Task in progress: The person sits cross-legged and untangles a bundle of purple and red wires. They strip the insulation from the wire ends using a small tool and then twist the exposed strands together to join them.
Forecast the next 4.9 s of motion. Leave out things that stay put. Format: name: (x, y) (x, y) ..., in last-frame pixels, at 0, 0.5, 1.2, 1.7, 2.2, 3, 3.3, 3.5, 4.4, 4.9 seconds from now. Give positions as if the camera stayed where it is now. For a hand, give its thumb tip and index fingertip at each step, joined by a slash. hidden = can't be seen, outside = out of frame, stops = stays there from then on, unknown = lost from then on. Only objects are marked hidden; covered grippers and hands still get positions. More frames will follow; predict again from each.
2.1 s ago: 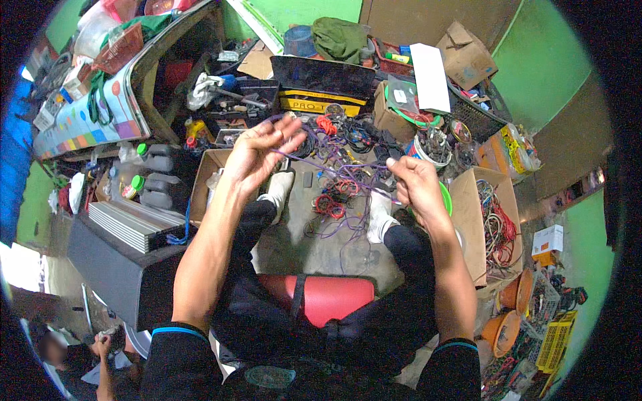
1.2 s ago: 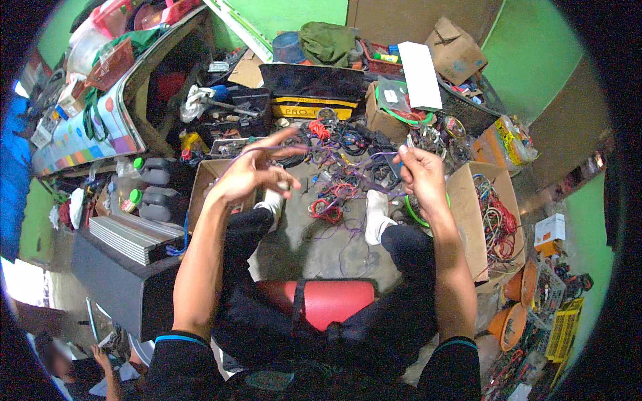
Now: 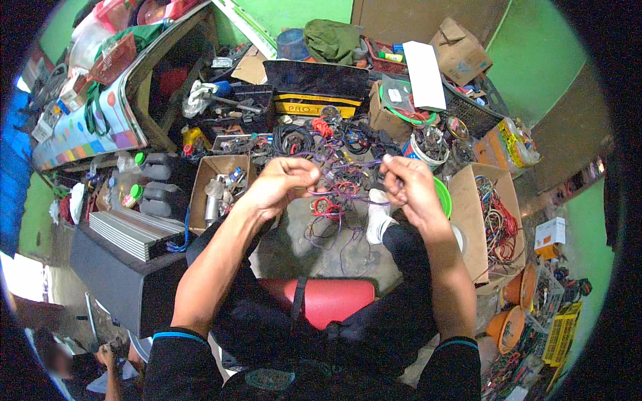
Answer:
purple wire bundle: (349, 170) (345, 148) (344, 153) (351, 151) (343, 152) (383, 166) (375, 169) (370, 172) (356, 161) (349, 178)
left hand: (317, 174)/(321, 172) (278, 140)/(285, 148) (238, 127)/(250, 106) (275, 140)/(268, 153) (218, 134)/(212, 114) (289, 167)/(288, 159) (307, 184)/(297, 161) (334, 205)/(329, 172) (342, 187)/(340, 191) (341, 179)/(339, 178)
right hand: (389, 156)/(383, 172) (425, 142)/(417, 151) (449, 143)/(444, 147) (450, 145)/(445, 149) (465, 149)/(460, 151) (417, 143)/(406, 151) (396, 147)/(385, 159) (389, 150)/(378, 163) (396, 148)/(379, 136) (354, 180)/(368, 159)

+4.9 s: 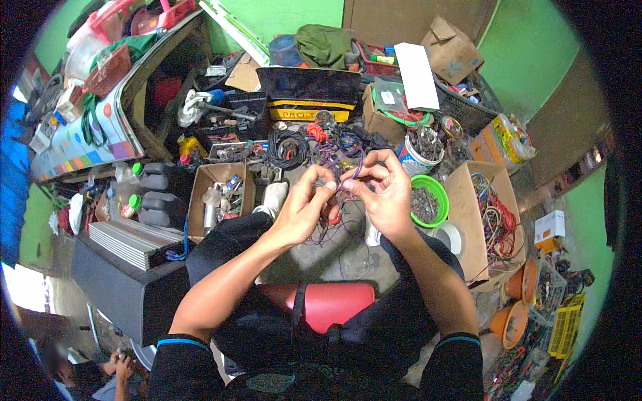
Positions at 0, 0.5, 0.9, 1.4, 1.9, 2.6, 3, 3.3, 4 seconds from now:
purple wire bundle: (344, 182) (331, 164) (325, 169) (333, 151) (340, 137) (313, 165) (326, 153) (339, 164) (329, 169)
left hand: (336, 184)/(334, 183) (312, 174)/(302, 144) (282, 172)/(300, 150) (272, 167)/(290, 139) (252, 159)/(263, 128) (252, 160)/(245, 119) (299, 189)/(293, 140) (312, 179)/(303, 172) (314, 174)/(316, 165)
right hand: (349, 184)/(362, 163) (354, 190)/(361, 170) (367, 192)/(372, 168) (406, 158)/(413, 146) (481, 137)/(470, 143) (432, 169)/(431, 162) (348, 184)/(341, 165) (354, 185)/(354, 192) (350, 193)/(340, 165)

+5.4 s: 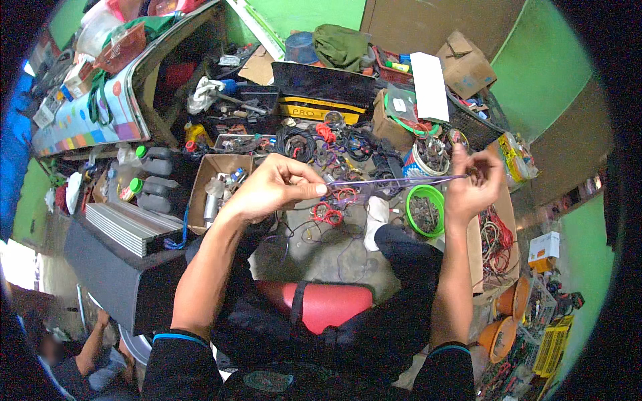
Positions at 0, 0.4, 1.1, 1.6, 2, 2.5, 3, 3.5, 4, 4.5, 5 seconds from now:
purple wire bundle: (371, 181) (358, 155) (301, 175) (345, 198) (373, 174) (369, 165) (323, 149) (345, 186) (344, 185) (352, 172) (357, 173)
left hand: (326, 193)/(323, 194) (287, 156)/(285, 155) (317, 169)/(318, 167) (338, 197)/(338, 190) (309, 182)/(303, 186) (293, 151)/(286, 145) (302, 149)/(304, 137) (327, 172)/(329, 164) (331, 176)/(333, 167) (324, 169)/(331, 152) (295, 160)/(309, 143)
right hand: (459, 149)/(467, 159) (473, 148)/(480, 160) (413, 168)/(415, 152) (355, 220)/(349, 210) (497, 156)/(504, 159) (530, 182)/(512, 174) (436, 202)/(430, 179) (361, 196)/(351, 189) (352, 202)/(354, 189) (389, 168)/(390, 175) (445, 153)/(427, 153)

